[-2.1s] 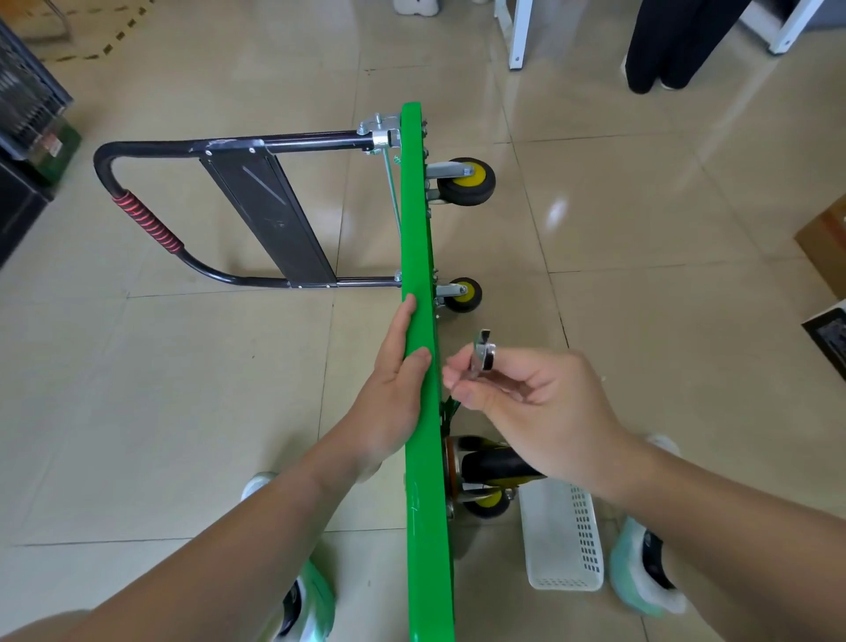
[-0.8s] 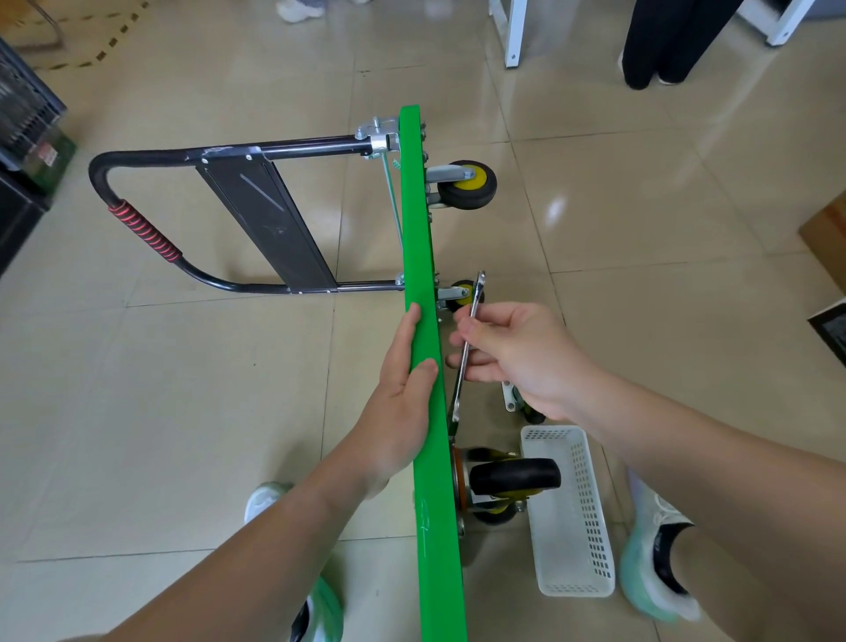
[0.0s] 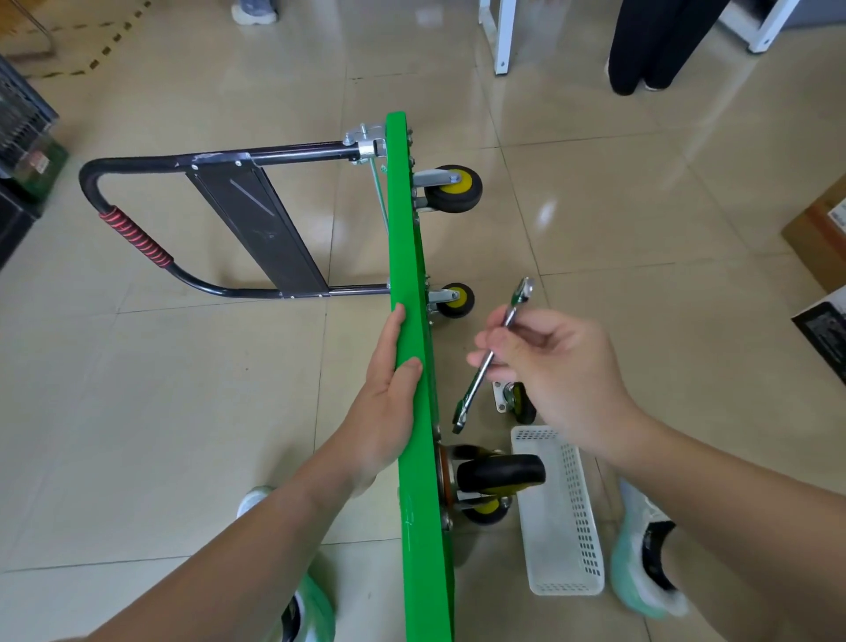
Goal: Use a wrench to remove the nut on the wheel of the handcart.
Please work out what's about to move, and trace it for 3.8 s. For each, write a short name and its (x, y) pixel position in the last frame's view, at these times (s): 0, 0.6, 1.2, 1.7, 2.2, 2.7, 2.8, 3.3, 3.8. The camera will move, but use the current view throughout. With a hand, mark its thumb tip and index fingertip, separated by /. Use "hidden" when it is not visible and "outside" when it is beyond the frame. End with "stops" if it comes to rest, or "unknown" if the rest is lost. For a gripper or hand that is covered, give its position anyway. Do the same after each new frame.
silver combination wrench: (489, 357) (452, 353) (453, 374) (489, 358) (447, 358) (440, 360) (446, 366) (494, 399) (456, 356)
right hand: (489, 340)/(484, 324) (446, 322)/(441, 319) (440, 387)/(433, 376) (488, 337)/(483, 325) (440, 329)/(432, 325) (431, 334)/(423, 324) (436, 346)/(430, 333) (475, 399)/(473, 380) (451, 330)/(446, 318)

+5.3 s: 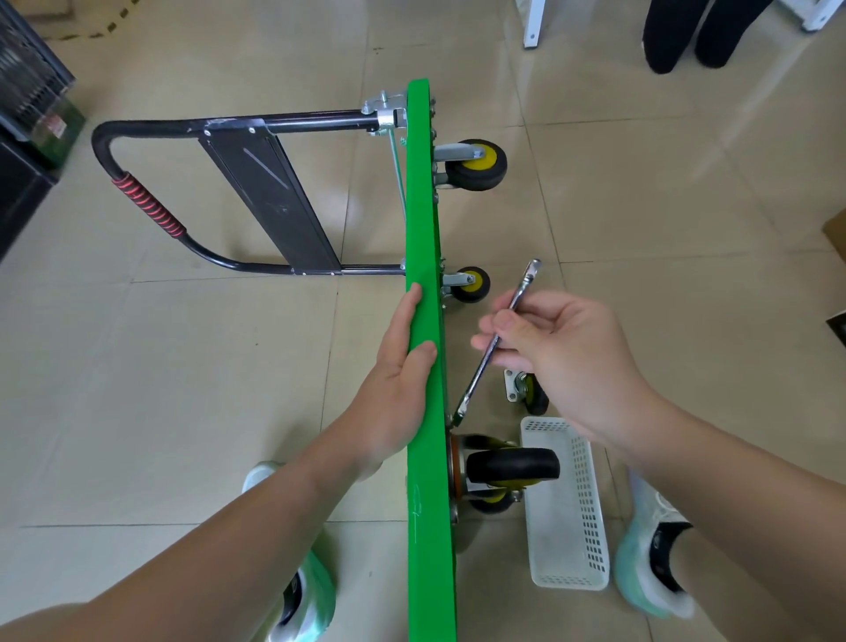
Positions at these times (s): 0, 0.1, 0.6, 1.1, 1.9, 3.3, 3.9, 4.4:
silver combination wrench: (493, 344) (489, 342) (461, 346) (497, 397) (464, 345) (460, 352) (456, 358) (454, 359)
right hand: (493, 321)/(491, 306) (489, 318)/(485, 305) (453, 320)/(447, 306) (488, 400)/(479, 380) (458, 313)/(451, 303) (455, 330)/(446, 323) (447, 342)/(438, 332) (440, 347)/(430, 336)

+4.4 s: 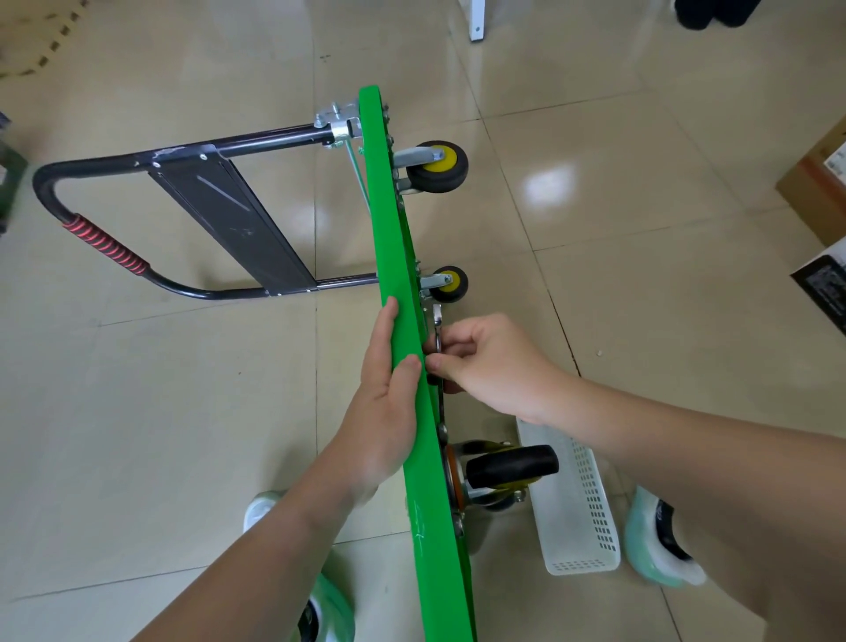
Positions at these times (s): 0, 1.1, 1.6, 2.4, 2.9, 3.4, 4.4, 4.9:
silver combination wrench: (439, 368) (452, 353) (448, 375) (446, 376) (443, 373) (459, 352) (443, 370) (453, 369)
right hand: (424, 358)/(412, 348) (443, 334)/(439, 323) (440, 353)/(437, 357) (437, 357)/(434, 359) (432, 355)/(428, 356) (455, 329)/(453, 332) (435, 352)/(424, 354) (444, 357)/(439, 346)

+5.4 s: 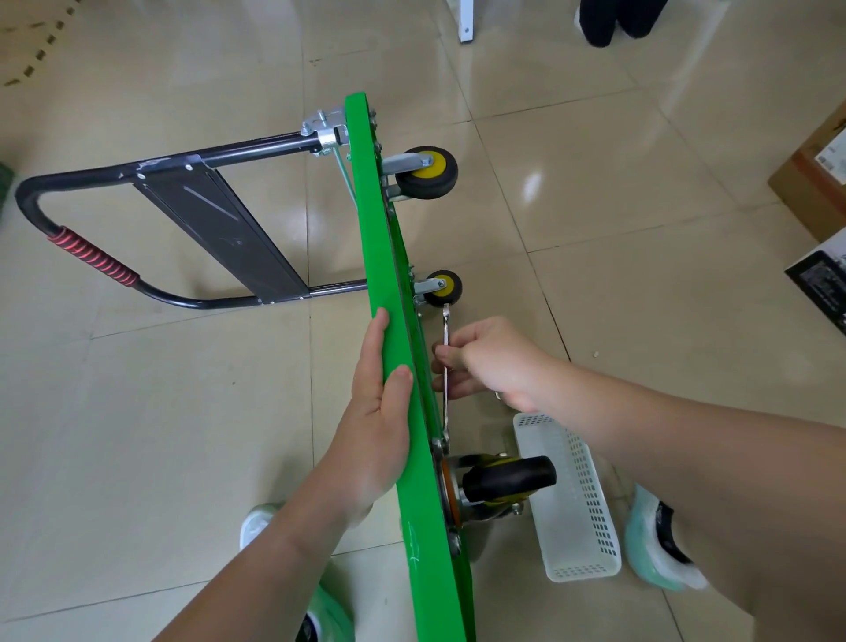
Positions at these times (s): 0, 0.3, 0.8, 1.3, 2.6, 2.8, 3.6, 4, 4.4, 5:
right hand: (437, 354)/(435, 356) (428, 353)/(423, 358) (424, 364)/(415, 364) (423, 373)/(411, 363) (429, 364)/(429, 364) (425, 364)/(425, 365) (441, 375)/(434, 358) (448, 352)/(444, 350) (437, 362)/(436, 363) (421, 364)/(421, 361)

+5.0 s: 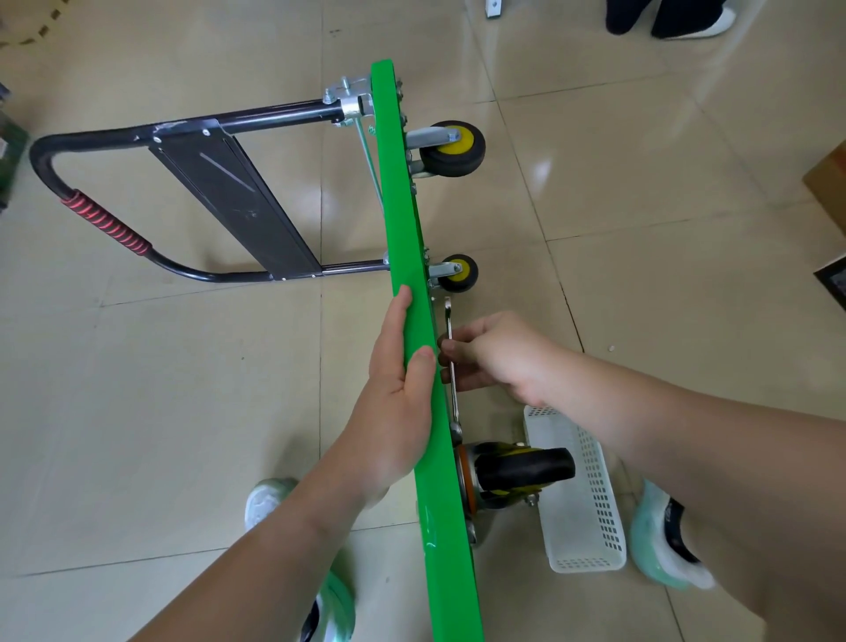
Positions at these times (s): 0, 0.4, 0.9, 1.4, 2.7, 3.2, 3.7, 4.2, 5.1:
silver combination wrench: (452, 369) (461, 372) (451, 377) (470, 360) (466, 367) (473, 367) (462, 378) (455, 365) (467, 372)
right hand: (439, 347)/(438, 345) (454, 352)/(456, 350) (439, 355)/(441, 359) (469, 337)/(466, 334) (456, 354)/(450, 346) (471, 344)/(473, 343) (457, 359)/(460, 359) (446, 349)/(437, 339) (465, 347)/(469, 345)

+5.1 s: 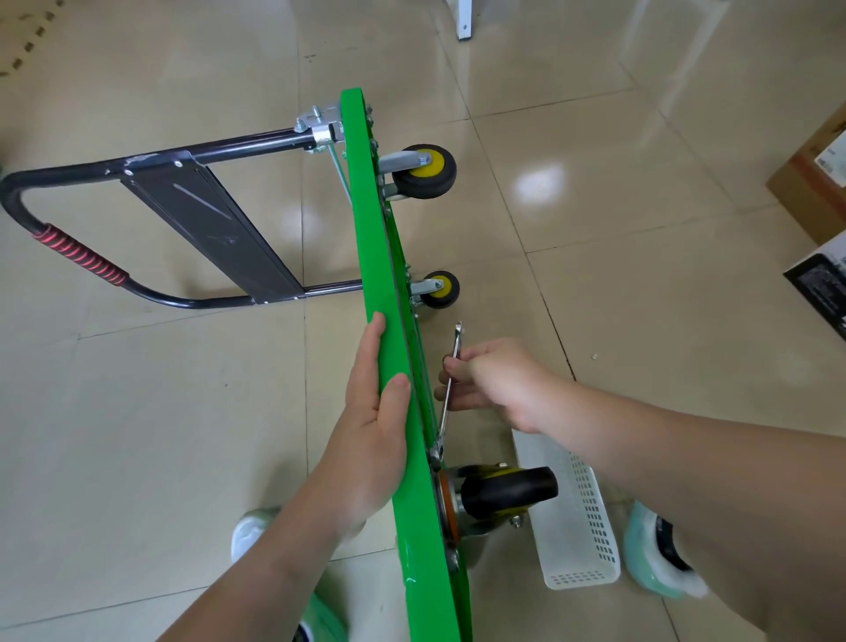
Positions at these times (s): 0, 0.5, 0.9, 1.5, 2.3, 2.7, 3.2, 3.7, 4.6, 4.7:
silver combination wrench: (448, 392) (437, 385) (459, 387) (441, 389) (453, 405) (465, 384) (441, 391) (432, 389) (461, 386) (453, 388)
right hand: (445, 367)/(450, 364) (431, 370)/(420, 358) (458, 380)/(451, 360) (437, 362)/(442, 360) (450, 409)/(436, 391) (464, 358)/(461, 357) (433, 365)/(433, 365) (426, 368)/(419, 365) (459, 361)/(459, 359) (450, 363)/(453, 359)

